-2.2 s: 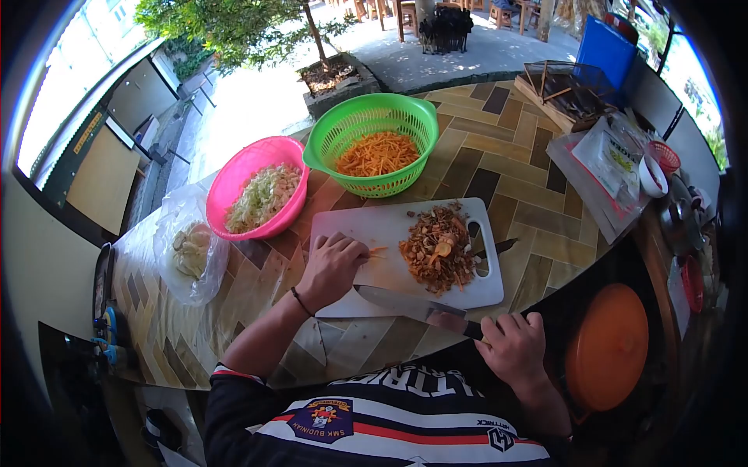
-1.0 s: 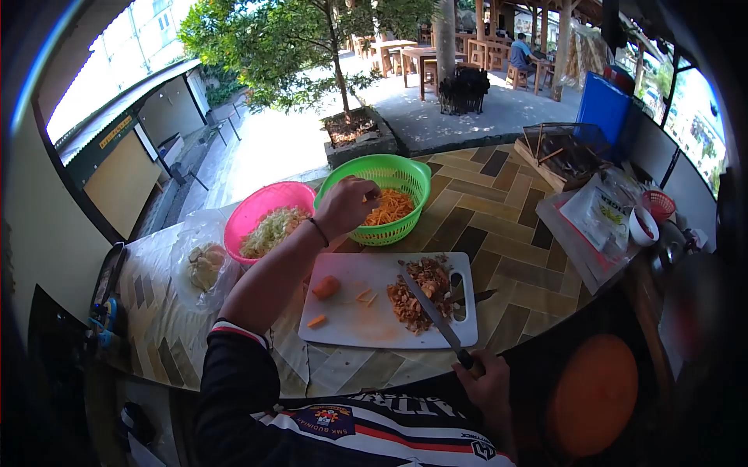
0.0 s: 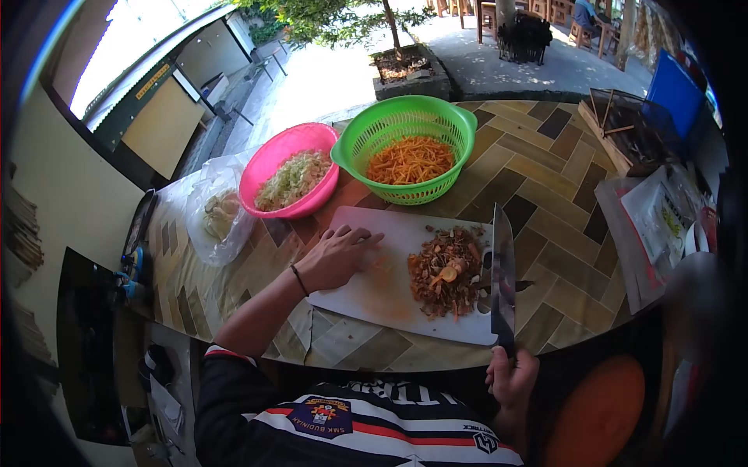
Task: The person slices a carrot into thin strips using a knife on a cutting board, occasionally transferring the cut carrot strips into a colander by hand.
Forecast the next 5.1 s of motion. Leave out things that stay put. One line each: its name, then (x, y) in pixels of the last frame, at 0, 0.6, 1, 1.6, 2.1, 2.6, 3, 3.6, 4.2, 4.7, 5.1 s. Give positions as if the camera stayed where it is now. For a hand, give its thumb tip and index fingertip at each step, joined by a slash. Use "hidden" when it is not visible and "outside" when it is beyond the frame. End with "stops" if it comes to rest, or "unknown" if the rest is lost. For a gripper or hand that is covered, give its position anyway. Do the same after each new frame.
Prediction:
large kitchen knife: (504, 286) (516, 290) (518, 286) (529, 287) (522, 286) (530, 291) (532, 288) (533, 291) (531, 290) (513, 299) (395, 340)
small carrot piece: (325, 286) (325, 286) (325, 286) (325, 286) (325, 286) (325, 286) (325, 286) (325, 286) (361, 285) (358, 287) (365, 291)
few thin carrot strips: (381, 259) (381, 259) (381, 259) (381, 259) (381, 259) (388, 269) (385, 243) hidden hidden hidden hidden
left hand: (362, 263)/(379, 246) (359, 273)/(360, 266) (358, 254)/(362, 245) (354, 258)/(361, 251) (365, 268)/(365, 267) (384, 274)/(379, 272) (379, 245)/(375, 240) (337, 262)/(340, 253) (354, 290)/(358, 276) (351, 295)/(362, 282) (359, 298)/(359, 287)
right hand: (495, 349)/(493, 356) (507, 338)/(498, 349) (507, 336)/(498, 346) (513, 333)/(503, 345) (512, 329)/(502, 342) (516, 331)/(503, 342) (515, 331)/(504, 342) (520, 333)/(508, 343) (521, 328)/(507, 340) (493, 348)/(489, 350) (379, 401)/(398, 391)

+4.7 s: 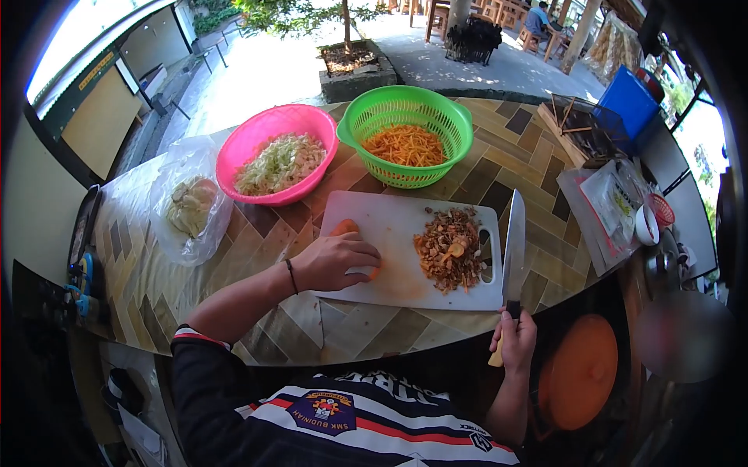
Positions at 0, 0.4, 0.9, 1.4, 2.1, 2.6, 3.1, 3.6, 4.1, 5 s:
large kitchen knife: (514, 266) (412, 320) (400, 333) (396, 331) (392, 307) (398, 327) (397, 329) (393, 316) (398, 321) (393, 330)
right hand: (505, 311)/(498, 315) (420, 381)/(431, 367) (407, 390)/(421, 371) (402, 393)/(420, 385) (397, 364)/(414, 363) (402, 380)/(418, 378) (399, 384)/(417, 385) (392, 369)/(408, 375) (394, 375)/(412, 379) (389, 385)/(408, 388)

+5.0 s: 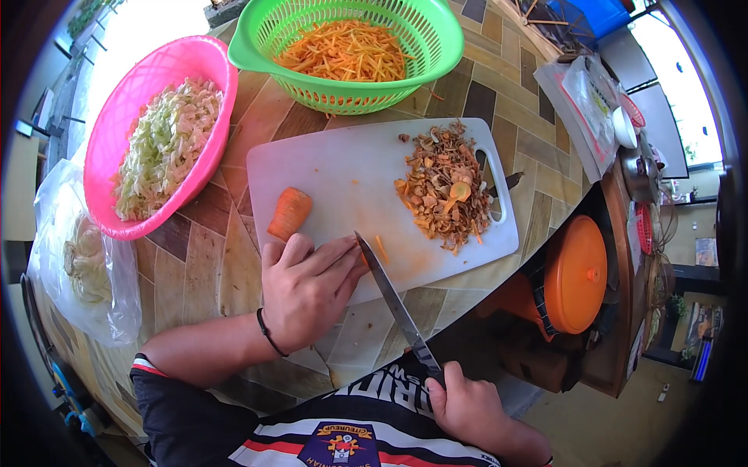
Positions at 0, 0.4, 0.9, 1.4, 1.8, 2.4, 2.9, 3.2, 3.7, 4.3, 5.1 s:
large kitchen knife: (401, 314) (395, 303) (404, 296) (405, 310) (405, 312) (401, 306) (404, 289) (399, 302) (396, 304) (392, 303) (465, 281)
small carrot piece: (363, 259) (363, 260) (365, 259) (366, 258) (364, 258) (363, 259) (362, 259) hidden hidden hidden (420, 254)
right hand: (426, 386)/(447, 380) (415, 375)/(436, 374) (426, 370)/(445, 370) (431, 380)/(449, 377) (432, 383)/(451, 379) (422, 373)/(444, 374) (433, 361)/(451, 360) (428, 373)/(446, 371) (423, 379)/(442, 378) (417, 371)/(437, 371) (509, 322)/(528, 309)

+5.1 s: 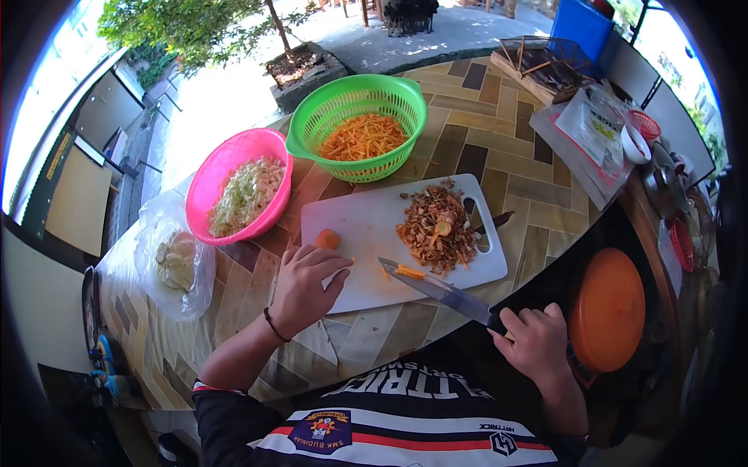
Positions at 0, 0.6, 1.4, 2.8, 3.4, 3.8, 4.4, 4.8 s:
large kitchen knife: (446, 295) (437, 295) (427, 299) (455, 300) (449, 296) (459, 300) (447, 312) (431, 325)
small carrot piece: (408, 272) (387, 290) (389, 300) (418, 300) (412, 292) (420, 291) (414, 275) (414, 275)
left hand: (345, 273)/(348, 265) (372, 288)/(376, 283) (365, 280)/(363, 278) (369, 283)/(368, 278) (348, 274)/(345, 270) (410, 297)/(412, 287) (358, 299)/(365, 285) (372, 294)/(371, 287)
right hand: (493, 335)/(506, 319) (495, 300)/(496, 285) (493, 298)/(493, 284) (513, 309)/(517, 285) (509, 313)/(517, 291) (516, 318)/(524, 300) (480, 362)/(487, 348) (457, 379)/(464, 363)

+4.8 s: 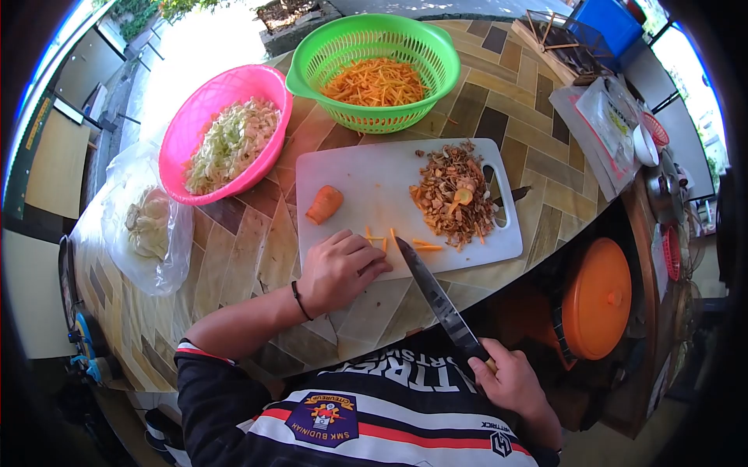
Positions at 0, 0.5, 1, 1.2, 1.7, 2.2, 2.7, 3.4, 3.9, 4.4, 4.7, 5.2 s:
large kitchen knife: (442, 304) (433, 308) (419, 308) (417, 311) (408, 314) (406, 313) (405, 311) (409, 311) (446, 295) (443, 284) (457, 292) (479, 254)
left hand: (381, 266)/(380, 258) (382, 260)/(381, 254) (380, 262)/(382, 255) (380, 262)/(381, 253) (383, 262)/(383, 255) (383, 262)/(382, 257) (382, 262)/(380, 259) (383, 264)/(381, 251) (367, 248)/(374, 232) (379, 248)/(378, 244) (383, 236)/(380, 224) (375, 242)/(365, 240)
right hand: (469, 365)/(474, 346) (455, 371)/(463, 353) (431, 377)/(440, 359) (428, 380)/(438, 361) (411, 381)/(426, 378) (404, 380)/(422, 384) (401, 377)/(418, 383) (416, 377)/(433, 380) (485, 344)/(500, 332) (512, 300)/(505, 291) (519, 315)/(527, 300) (513, 303)/(529, 290)

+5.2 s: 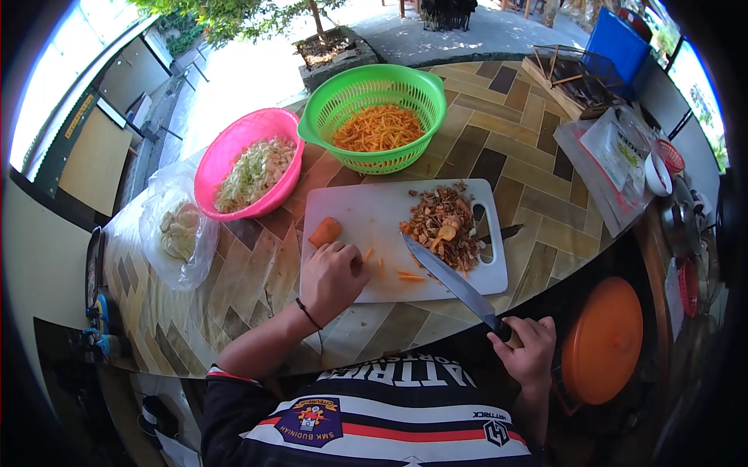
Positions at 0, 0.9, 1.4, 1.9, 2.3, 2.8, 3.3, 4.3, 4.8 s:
large kitchen knife: (458, 286) (467, 292) (456, 309) (448, 325) (449, 322) (445, 324) (446, 323) (440, 312) (440, 320)
loose carrot sticks: (368, 255) (341, 264) stops
left hand: (364, 268)/(355, 266) (402, 286)/(408, 280) (390, 292)/(399, 284) (393, 317)/(402, 288) (394, 315)/(402, 287) (393, 316)/(402, 287) (388, 317)/(402, 285) stops
right hand: (489, 336)/(506, 324) (487, 351)/(504, 339) (479, 368)/(491, 345) (477, 375)/(478, 345) (483, 373)/(480, 343) (478, 379)/(477, 350) (480, 378)/(481, 346) (478, 366)/(478, 338) (474, 374)/(474, 347)

